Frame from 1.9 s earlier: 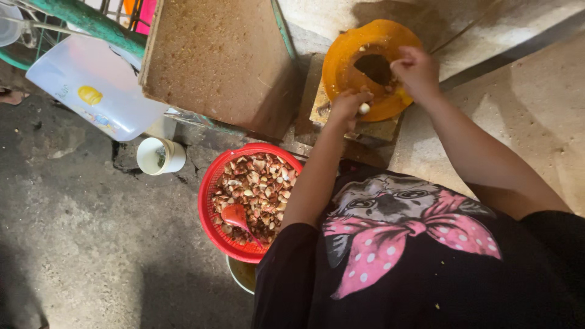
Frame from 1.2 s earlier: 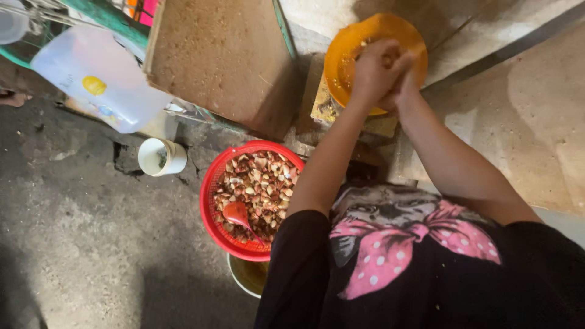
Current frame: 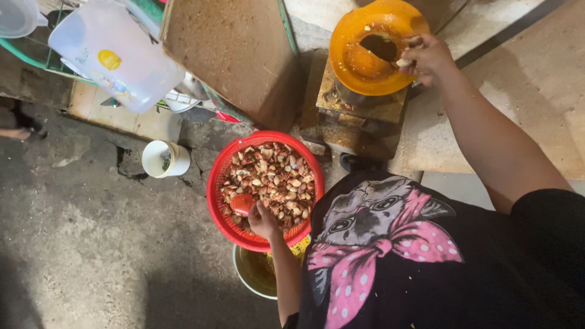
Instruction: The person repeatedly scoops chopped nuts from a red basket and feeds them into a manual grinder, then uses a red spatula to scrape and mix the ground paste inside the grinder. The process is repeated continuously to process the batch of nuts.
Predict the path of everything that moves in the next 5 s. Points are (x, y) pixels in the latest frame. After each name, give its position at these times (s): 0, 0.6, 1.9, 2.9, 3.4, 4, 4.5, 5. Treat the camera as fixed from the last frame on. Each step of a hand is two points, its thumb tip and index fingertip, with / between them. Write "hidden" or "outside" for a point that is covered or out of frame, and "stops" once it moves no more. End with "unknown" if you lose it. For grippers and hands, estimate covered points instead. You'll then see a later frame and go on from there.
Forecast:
orange plastic grinder lid: (378, 48) (378, 48) (378, 48) (378, 48) (378, 48) (378, 48) (378, 48) (355, 31)
red plastic spatula: (246, 207) (242, 217) (242, 225) (428, 58) (377, 25) (415, 59) (403, 37) (480, 16)
small white nut: (403, 62) (375, 76) (370, 88) hidden hidden hidden hidden hidden
left hand: (258, 203)/(256, 203) (259, 213)/(249, 211) (273, 226)/(258, 221) (396, 107)/(377, 73) (389, 113)/(387, 74) (387, 116)/(381, 77) (388, 123)/(377, 57) (393, 62)/(373, 24)
right hand: (407, 55)/(416, 39) (413, 63)/(418, 51) (370, 85)/(371, 71) (425, 68)/(420, 68) (397, 34)/(388, 26) (438, 65)/(431, 63) (418, 51)/(415, 32) (468, 37)/(478, 7)

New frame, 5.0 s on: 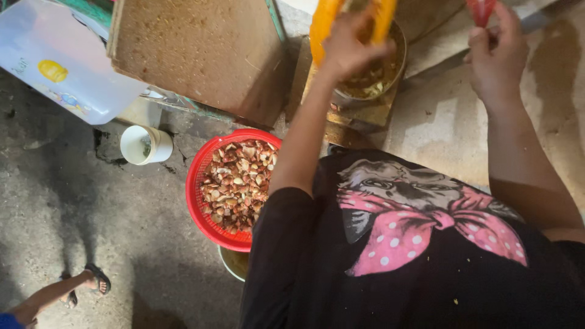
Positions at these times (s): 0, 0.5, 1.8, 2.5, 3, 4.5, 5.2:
orange plastic grinder lid: (353, 20) (349, 34) (371, 57) (353, 28) (360, 31) (339, 36) (358, 46)
red plastic spatula: (481, 16) hidden (438, 55) (401, 55) (412, 49) hidden (430, 35)
left hand: (389, 56)/(371, 14) (376, 88)/(367, 34) (379, 112)/(385, 71) (375, 64)/(377, 20) (382, 73)/(389, 30) (372, 56)/(368, 18) (377, 96)/(384, 57)
right hand: (465, 38)/(478, 7) (402, 61)/(403, 60) (445, 78)/(447, 58) (410, 69)/(407, 52) (433, 66)/(434, 59) (385, 86)/(388, 84) (438, 53)/(445, 32)

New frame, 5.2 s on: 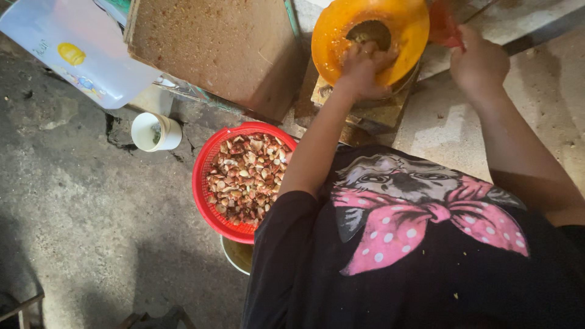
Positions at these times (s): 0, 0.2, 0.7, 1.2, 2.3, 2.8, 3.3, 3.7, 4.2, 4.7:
orange plastic grinder lid: (370, 39) (369, 43) (379, 46) (379, 46) (355, 29) (352, 23) (350, 28) (349, 31) (347, 34) (347, 35)
red plastic spatula: (446, 30) (444, 37) (448, 27) (377, 35) (491, 23) (434, 55) (394, 77) (401, 28) (399, 43) (397, 60)
left hand: (388, 92)/(397, 52) (384, 104)/(396, 62) (385, 110)/(401, 72) (382, 98)/(390, 76) (382, 75)/(381, 33) (388, 48)/(378, 7) (385, 58)/(377, 20) (385, 59)/(376, 22) (384, 61)/(373, 25) (384, 61)/(372, 25)
right hand: (454, 49)/(462, 26) (451, 55)/(462, 33) (449, 56)/(462, 28) (387, 47)/(386, 45) (479, 49)/(492, 31) (378, 84)/(383, 70) (418, 84)/(428, 79) (412, 42)/(419, 40) (405, 86)/(408, 84) (414, 76)/(411, 56)

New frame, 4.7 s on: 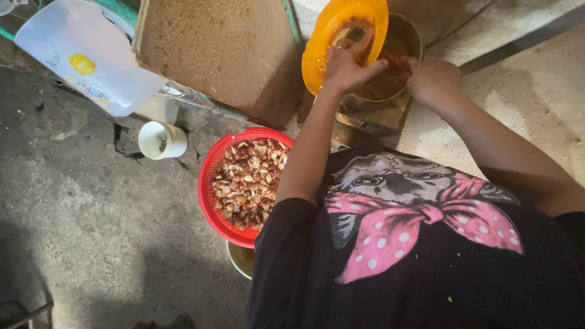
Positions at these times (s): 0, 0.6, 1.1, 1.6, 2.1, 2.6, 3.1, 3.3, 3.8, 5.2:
orange plastic grinder lid: (346, 42) (292, 104) (263, 182) stops
red plastic spatula: (398, 64) (412, 65) (436, 65) (432, 58) (388, 35) (383, 80) (404, 27) (407, 37) (385, 73) (371, 37)
left hand: (384, 66)/(371, 30) (295, 110)/(298, 100) (235, 192)/(238, 187) (285, 129)/(274, 110) (376, 117)/(371, 92) (377, 112)/(374, 87) (324, 145)/(310, 132) (294, 165)/(276, 159) (313, 151)/(301, 139) (377, 115)/(375, 89)
right hand: (415, 80)/(411, 60) (425, 77)/(420, 77) (438, 78)/(443, 68) (426, 73)/(439, 40) (401, 48)/(403, 46) (400, 79)/(406, 78) (431, 28)/(432, 23) (420, 43)/(425, 38) (398, 78)/(402, 81) (383, 45)/(384, 46)

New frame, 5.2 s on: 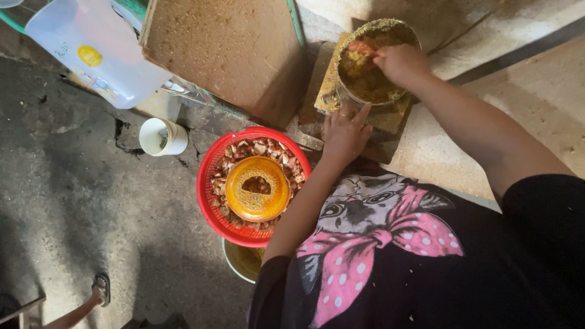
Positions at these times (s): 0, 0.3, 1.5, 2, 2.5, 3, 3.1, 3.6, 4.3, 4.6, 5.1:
red plastic spatula: (367, 51) (378, 85) (391, 48) (371, 74) (368, 59) (381, 65) (385, 59) (410, 34) (405, 62) (400, 78) (375, 77)
left hand: (369, 129)/(367, 104) (367, 129)/(365, 104) (371, 142)/(365, 105) (361, 134)/(361, 104) (366, 141)/(359, 107) (365, 142)/(357, 108) (366, 141)/(359, 107) (369, 141)/(361, 106) (366, 144)/(358, 111) (364, 141)/(355, 108) (364, 139)/(354, 105)
right hand: (377, 60)/(379, 60) (386, 89)/(388, 82) (392, 62)/(408, 59) (371, 82)/(376, 79) (373, 74)/(382, 76) (390, 80)/(390, 75) (393, 73)/(396, 65) (421, 44)/(422, 31) (420, 69)/(421, 63) (416, 83)/(419, 82) (381, 75)/(382, 77)

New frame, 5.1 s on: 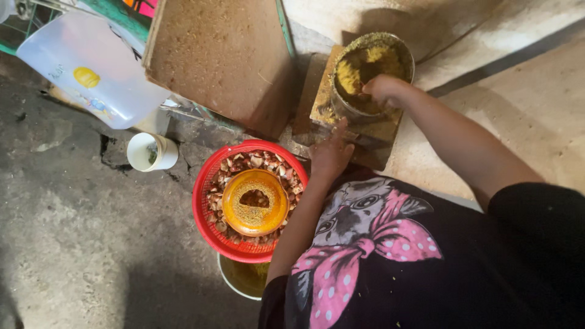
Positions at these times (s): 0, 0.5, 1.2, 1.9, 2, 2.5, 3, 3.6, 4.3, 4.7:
red plastic spatula: (362, 90) (370, 86) (361, 87) (365, 90) (370, 89) (362, 54) (387, 60) (380, 101) (364, 83) (361, 89)
right hand: (367, 89)/(368, 90) (365, 87)/(369, 89) (366, 89)/(367, 88) (371, 98)/(369, 91) (380, 100)/(373, 90) (384, 43)/(373, 51) (402, 55)/(401, 57) (383, 101)/(392, 106) (371, 88)/(370, 89) (366, 89)/(366, 87)

